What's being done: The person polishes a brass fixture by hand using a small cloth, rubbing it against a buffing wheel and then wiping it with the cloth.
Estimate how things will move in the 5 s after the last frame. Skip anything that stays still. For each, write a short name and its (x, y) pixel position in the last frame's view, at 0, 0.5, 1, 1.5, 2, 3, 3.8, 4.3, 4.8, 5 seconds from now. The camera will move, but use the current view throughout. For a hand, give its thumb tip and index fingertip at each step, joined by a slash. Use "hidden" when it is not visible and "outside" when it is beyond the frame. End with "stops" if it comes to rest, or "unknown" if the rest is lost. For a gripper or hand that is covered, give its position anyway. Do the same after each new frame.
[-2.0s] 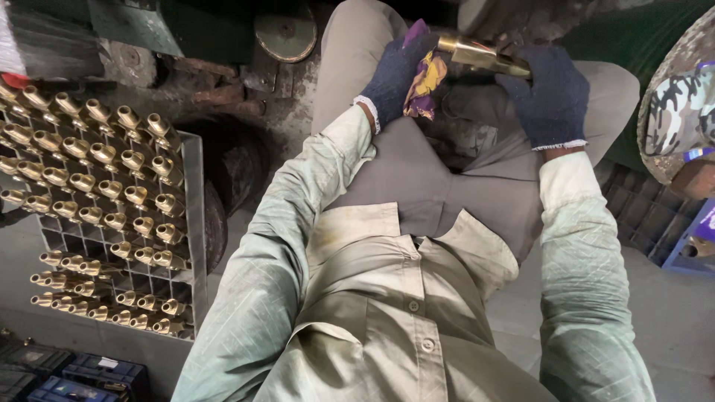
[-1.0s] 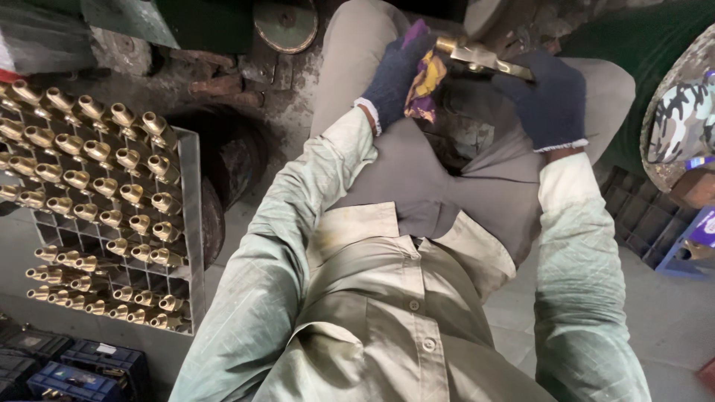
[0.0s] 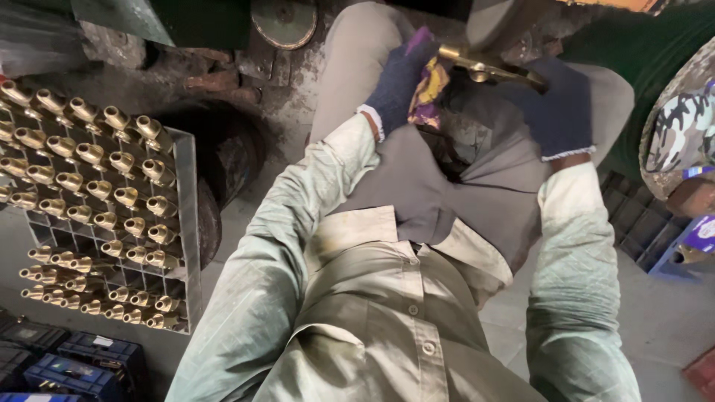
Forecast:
brass faucet body: (489, 69) (490, 70) (494, 73) (484, 58) (486, 180) (459, 212) (456, 210) (342, 176) (364, 176) (379, 170)
purple and yellow cloth: (427, 86) (428, 88) (433, 91) (423, 78) (439, 175) (432, 189) (436, 186) (323, 161) (344, 166) (356, 160)
brown polishing compound bar: (693, 197) (693, 197) (693, 197) (693, 197) (693, 197) (693, 197) (693, 197) (698, 204) outside (559, 160)
left hand: (434, 45)/(440, 54) (432, 46)/(438, 59) (437, 52)/(443, 60) (429, 30)/(439, 43) (455, 147)/(480, 119) (462, 159)/(483, 146) (459, 161)/(471, 144) (324, 122)/(347, 120) (339, 118)/(365, 137) (359, 114)/(377, 118)
right hand: (503, 88)/(517, 75) (506, 87)/(518, 75) (508, 85)/(518, 79) (500, 89)/(509, 79) (480, 217)/(508, 195) (472, 255)/(472, 235) (622, 212)/(638, 208) (687, 201)/outside outside/(708, 186) (559, 175)/(558, 148)

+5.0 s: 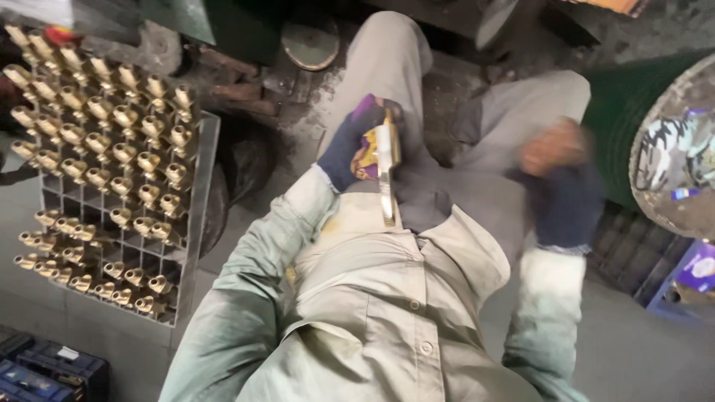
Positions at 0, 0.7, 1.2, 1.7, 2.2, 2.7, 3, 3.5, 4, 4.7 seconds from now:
brass faucet body: (387, 162) (385, 163) (391, 180) (447, 198) (463, 190) (469, 183) (478, 174) (473, 130) (484, 101) (483, 103)
purple and yellow cloth: (366, 151) (366, 150) (374, 162) (430, 175) (441, 167) (446, 161) (450, 161) (455, 131) (469, 94) (464, 74)
brown polishing compound bar: (553, 148) (487, 79) (688, 218) (676, 218) stops
left hand: (373, 108)/(388, 113) (369, 108)/(384, 115) (390, 129)/(399, 128) (455, 146)/(458, 146) (474, 135)/(482, 129) (469, 120)/(480, 113) (460, 121)/(481, 111) (458, 86)/(471, 101) (474, 55)/(497, 70) (467, 61)/(492, 77)
right hand: (554, 166)/(552, 144) (481, 97)/(480, 81) (679, 209)/(686, 208) unknown

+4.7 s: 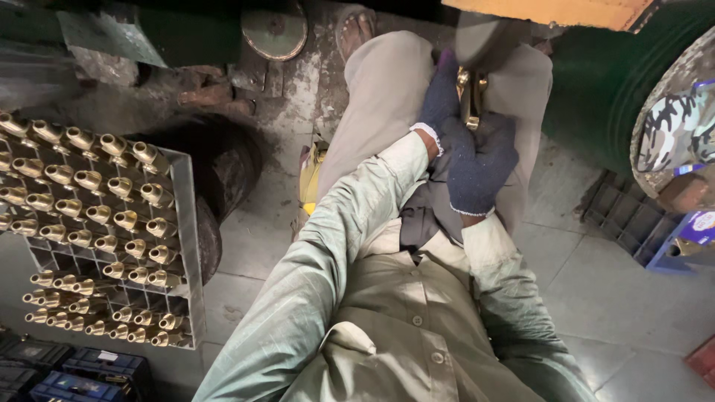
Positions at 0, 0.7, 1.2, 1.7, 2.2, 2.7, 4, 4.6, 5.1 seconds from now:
brass faucet body: (473, 98) (468, 101) (467, 99) (467, 75) (477, 212) (469, 215) (468, 98) (471, 88) (455, 208)
purple and yellow cloth: (449, 59) (441, 64) (440, 67) (447, 119) (457, 198) (447, 197) (443, 62) (439, 62) (425, 206)
left hand: (450, 44)/(480, 60) (449, 45)/(485, 53) (451, 48)/(486, 60) (449, 45)/(471, 62) (468, 162)/(494, 140) (460, 163)/(486, 142) (448, 42)/(482, 61) (444, 39)/(472, 57) (431, 167)/(447, 146)
right hand: (453, 123)/(472, 121) (456, 120)/(469, 122) (457, 109)/(464, 115) (464, 91)/(482, 104) (433, 265)/(446, 249) (428, 273)/(443, 253) (450, 135)/(467, 129) (462, 116)/(474, 118) (436, 273)/(446, 255)

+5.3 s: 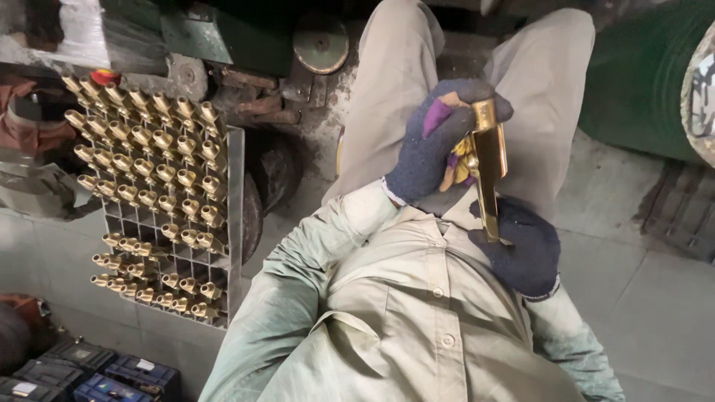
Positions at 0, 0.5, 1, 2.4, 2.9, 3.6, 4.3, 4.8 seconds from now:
brass faucet body: (488, 165) (482, 166) (483, 166) (497, 67) (500, 71) (487, 157) (490, 168) (487, 166)
purple and yellow cloth: (458, 156) (450, 161) (453, 161) (469, 45) (469, 49) (444, 154) (417, 179) (415, 181)
left hand: (465, 116)/(481, 96) (451, 120)/(468, 93) (456, 119)/(473, 95) (473, 32)/(494, 30) (472, 22)/(493, 36) (445, 119)/(453, 95) (424, 153)/(431, 137) (419, 154)/(428, 136)
right hand: (471, 234)/(476, 213) (474, 236)/(481, 217) (472, 235)/(478, 214) (489, 89)/(498, 84) (492, 85)/(504, 83) (513, 216)/(515, 203) (537, 195)/(559, 185) (538, 194)/(558, 181)

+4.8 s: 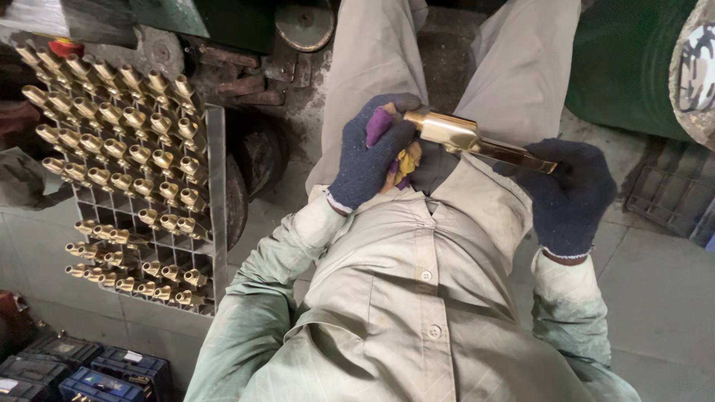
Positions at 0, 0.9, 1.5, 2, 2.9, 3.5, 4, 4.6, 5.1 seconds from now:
brass faucet body: (475, 141) (475, 142) (489, 147) (488, 144) (483, 144) (478, 146) (469, 152) (483, 159) (481, 161)
purple and yellow cloth: (402, 156) (404, 161) (409, 171) (408, 170) (405, 170) (398, 169) (397, 164) (429, 150) (429, 151)
left hand: (406, 128)/(414, 110) (414, 132)/(423, 104) (417, 141)/(428, 112) (417, 144)/(424, 123) (416, 159)/(421, 137) (406, 141)/(419, 124) (408, 138)/(418, 131) (444, 121)/(454, 99) (446, 119)/(459, 95)
right hand: (524, 169)/(545, 155) (520, 173)/(549, 165) (534, 161)/(596, 141) (537, 149)/(581, 132) (531, 150)/(573, 133) (529, 164)/(542, 140) (500, 188)/(512, 152) (489, 198)/(509, 179) (484, 198)/(503, 174)

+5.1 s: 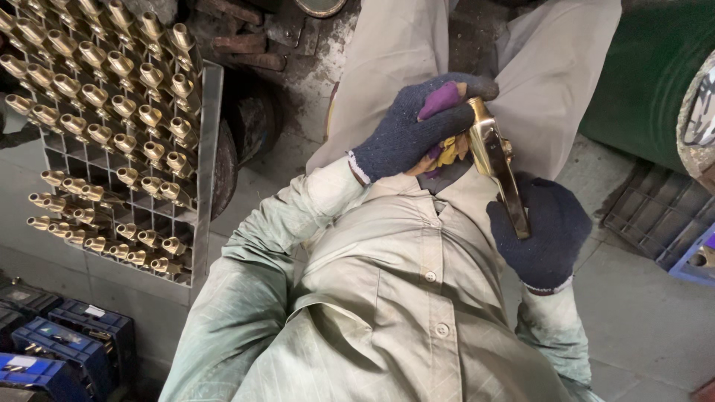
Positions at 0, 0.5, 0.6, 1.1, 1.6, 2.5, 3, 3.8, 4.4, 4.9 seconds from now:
brass faucet body: (496, 163) (502, 97) (512, 71) (528, 29) (520, 33) (493, 149) (489, 156) (495, 156) (500, 143) (495, 148)
purple and yellow cloth: (445, 145) (469, 92) (479, 73) (499, 37) (495, 38) (450, 137) (444, 143) (459, 138) (459, 126) (457, 126)
left hand: (469, 114)/(485, 91) (481, 61)/(490, 45) (485, 46)/(497, 15) (516, 3)/outside outside/(516, 8) (453, 99)/(472, 73) (452, 102)/(473, 77) (484, 96)/(508, 78) (482, 84)/(507, 55) (482, 79)/(508, 53)
right hand: (491, 201)/(515, 179) (492, 126)/(511, 126) (501, 90)/(518, 96) (524, 18)/(539, 34) (519, 21)/(535, 29) (485, 191)/(498, 167) (476, 196)/(497, 175) (451, 202)/(480, 187) (474, 206)/(510, 160) (461, 217)/(505, 162)

